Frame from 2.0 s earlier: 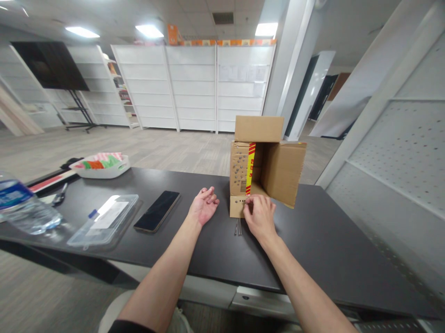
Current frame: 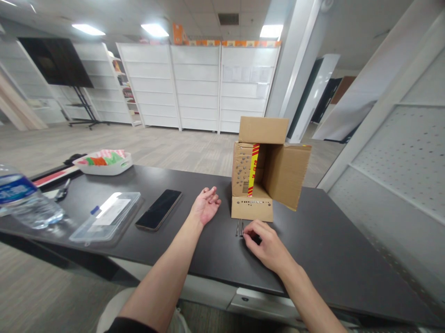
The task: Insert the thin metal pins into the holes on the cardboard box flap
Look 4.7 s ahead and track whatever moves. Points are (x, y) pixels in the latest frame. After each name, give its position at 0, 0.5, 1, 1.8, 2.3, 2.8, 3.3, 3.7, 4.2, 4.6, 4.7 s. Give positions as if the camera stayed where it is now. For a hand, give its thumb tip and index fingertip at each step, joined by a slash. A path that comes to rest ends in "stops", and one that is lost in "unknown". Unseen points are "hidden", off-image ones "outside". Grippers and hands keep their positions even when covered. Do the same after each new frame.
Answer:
right hand: (248, 235)/(246, 238) (248, 238)/(245, 241) (248, 237)/(245, 239) (249, 228)/(246, 228) (253, 211)/(249, 200) (254, 211)/(251, 200) (256, 208)/(253, 202) (256, 206)/(254, 203) stops

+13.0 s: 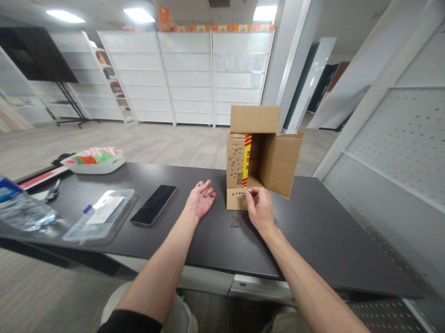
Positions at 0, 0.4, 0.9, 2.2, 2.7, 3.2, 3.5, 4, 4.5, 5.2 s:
thin metal pin: (247, 191) (248, 191) (249, 192) (248, 193) (246, 194) (247, 193) (247, 194) (246, 191) (248, 194) (245, 209)
right hand: (248, 193)/(249, 194) (249, 193)/(249, 194) (250, 194)/(252, 196) (249, 194)/(253, 199) (247, 197)/(247, 198) (249, 199)/(244, 195) (249, 198)/(245, 194) (249, 199)/(244, 191) (250, 198)/(246, 194) (250, 212)/(245, 209)

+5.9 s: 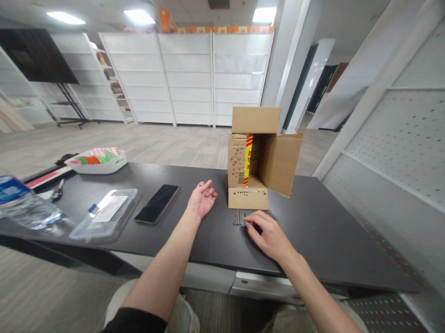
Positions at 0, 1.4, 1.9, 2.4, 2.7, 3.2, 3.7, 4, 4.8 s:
right hand: (250, 224)/(244, 223) (247, 226)/(242, 227) (247, 226)/(243, 227) (246, 225)/(242, 226) (244, 225)/(240, 220) (243, 223)/(239, 220) (243, 224)/(239, 220) (243, 225)/(238, 221) (238, 230)/(234, 219)

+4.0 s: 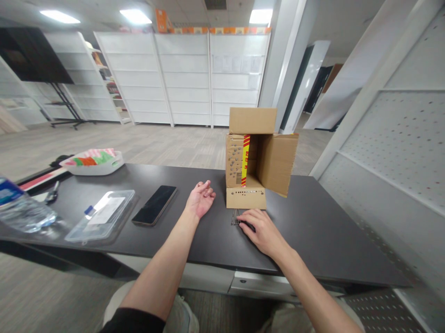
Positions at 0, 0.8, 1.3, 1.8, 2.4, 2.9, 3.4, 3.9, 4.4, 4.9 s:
right hand: (241, 224)/(236, 221) (236, 229)/(232, 219) (236, 229)/(232, 215) (244, 205)/(242, 197) (244, 197)/(241, 187) (241, 198)/(238, 188) (241, 198)/(238, 192) (243, 198)/(239, 195) (245, 198)/(242, 194) (248, 197)/(244, 192)

